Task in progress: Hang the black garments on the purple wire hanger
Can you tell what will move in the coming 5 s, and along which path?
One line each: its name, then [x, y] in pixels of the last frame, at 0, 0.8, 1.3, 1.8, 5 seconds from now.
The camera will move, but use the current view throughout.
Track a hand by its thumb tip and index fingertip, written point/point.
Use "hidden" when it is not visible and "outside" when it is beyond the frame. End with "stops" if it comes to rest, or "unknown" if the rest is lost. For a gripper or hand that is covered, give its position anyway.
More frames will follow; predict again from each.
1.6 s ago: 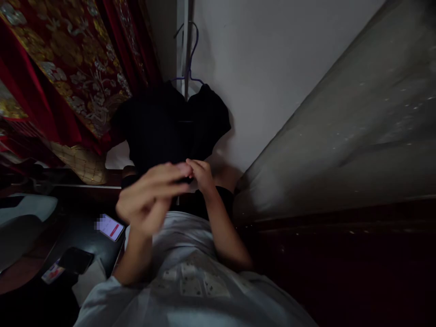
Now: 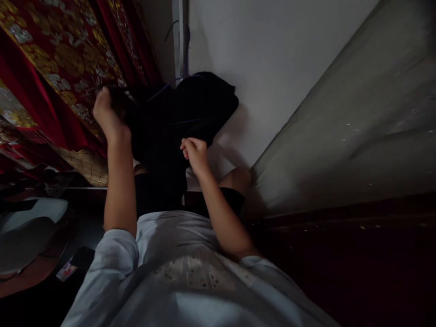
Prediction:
black short-sleeved garment: [170, 127] [176, 173] [181, 177] [184, 162] [202, 112]
purple wire hanger: [185, 74] [185, 74] [185, 74] [185, 74] [215, 14]
left hand: [95, 87]/[110, 89] [167, 145]/[165, 146] [173, 156]/[181, 163] [154, 171]/[151, 172] [163, 70]/[162, 66]
right hand: [182, 139]/[181, 150] [179, 160]/[183, 152] [175, 152]/[186, 163] [192, 112]/[195, 120] [274, 64]/[253, 70]

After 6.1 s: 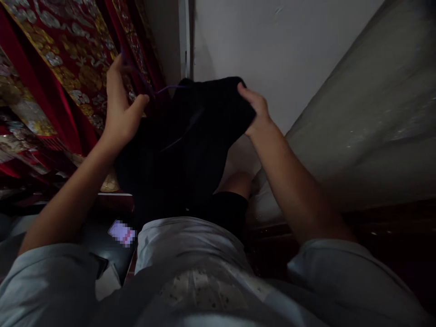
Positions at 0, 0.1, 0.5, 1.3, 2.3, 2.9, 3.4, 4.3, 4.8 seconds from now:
black short-sleeved garment: [183, 145] [185, 141] [188, 125] [186, 141] [188, 143] [180, 143] [184, 154] [178, 153] [179, 153]
purple wire hanger: [151, 93] [154, 80] [183, 56] [187, 90] stops
left hand: [152, 99]/[130, 54] [158, 101]/[131, 41] [179, 148]/[185, 130] [194, 173]/[175, 158] [190, 177]/[186, 170] [195, 184]/[191, 175] [191, 108]/[190, 109] [198, 102]/[195, 103] [178, 96]/[175, 99]
right hand: [235, 84]/[221, 99] [242, 79]/[227, 91] [261, 76]/[246, 81] [187, 172]/[190, 168] [192, 174]/[194, 176] [190, 97]/[198, 103] [191, 110]/[197, 114] [193, 106]/[200, 113] [181, 121]/[185, 128]

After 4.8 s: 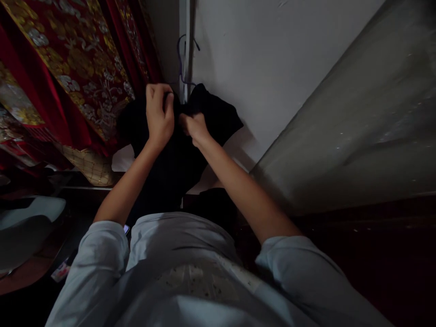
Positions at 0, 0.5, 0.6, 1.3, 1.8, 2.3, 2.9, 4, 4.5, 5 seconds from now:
black short-sleeved garment: [174, 150] [171, 148] [176, 152] [178, 176] [171, 164] [185, 163] [186, 163] [196, 135] [200, 136] [188, 141]
left hand: [174, 91]/[171, 94] [127, 144]/[142, 150] [136, 148]/[145, 157] [164, 142]/[173, 147] [153, 165]/[143, 168] [149, 142]/[138, 151] [151, 152]/[144, 152] [155, 106]/[160, 108] [154, 95]/[157, 100] [157, 93]/[153, 99]
right hand: [177, 118]/[181, 124] [183, 144]/[187, 150] [189, 148]/[193, 155] [178, 156]/[169, 151] [189, 122]/[200, 129] [198, 128]/[212, 132] [201, 125]/[215, 130] [243, 92]/[252, 88] unknown

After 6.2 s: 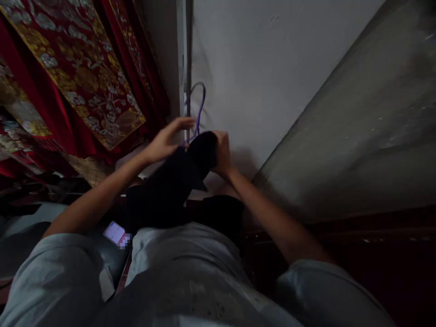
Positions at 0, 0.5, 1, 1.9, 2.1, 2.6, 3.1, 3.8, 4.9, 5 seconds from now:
black short-sleeved garment: [177, 177] [175, 145] [179, 148] [177, 142] [179, 141] [187, 146] [182, 156] [183, 150] [181, 175] [180, 175]
purple wire hanger: [196, 132] [183, 84] [194, 94] stops
left hand: [189, 137]/[189, 128] [155, 166]/[152, 167] unknown
right hand: [199, 151]/[205, 134] [202, 130]/[216, 95] [190, 165]/[187, 181] [191, 167]/[190, 173] [193, 156]/[192, 163] [199, 94]/[200, 107] [191, 108]/[192, 118] [187, 160]/[188, 166] unknown

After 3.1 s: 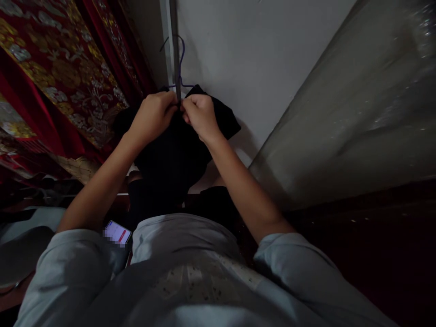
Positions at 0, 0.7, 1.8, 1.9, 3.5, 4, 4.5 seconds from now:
black short-sleeved garment: [174, 150] [175, 144] [175, 170] [174, 169] [177, 139] [189, 130] [172, 181]
purple wire hanger: [180, 83] [180, 83] [180, 83] [180, 83] [172, 81] [179, 64] [142, 106]
right hand: [179, 99]/[181, 110] [180, 154]/[181, 160] unknown

